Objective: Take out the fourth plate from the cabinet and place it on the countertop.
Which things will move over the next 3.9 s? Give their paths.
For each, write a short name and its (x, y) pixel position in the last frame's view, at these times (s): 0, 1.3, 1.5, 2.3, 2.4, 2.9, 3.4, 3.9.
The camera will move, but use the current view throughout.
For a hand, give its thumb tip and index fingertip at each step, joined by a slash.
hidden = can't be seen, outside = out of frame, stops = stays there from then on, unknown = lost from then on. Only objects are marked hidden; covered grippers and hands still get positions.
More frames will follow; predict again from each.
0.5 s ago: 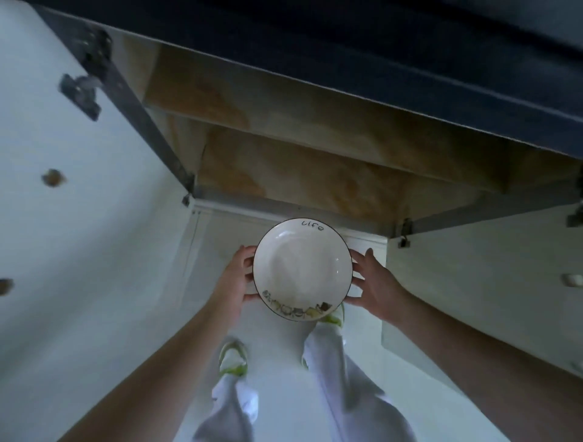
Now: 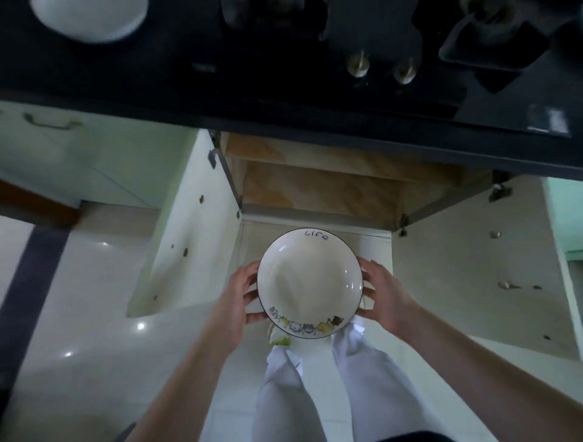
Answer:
white plate with cartoon cats: (310, 283) outside outside outside outside outside outside outside
left hand: (244, 264)/(266, 263) outside outside outside outside outside outside outside
right hand: (358, 261)/(346, 265) outside outside outside outside outside outside outside

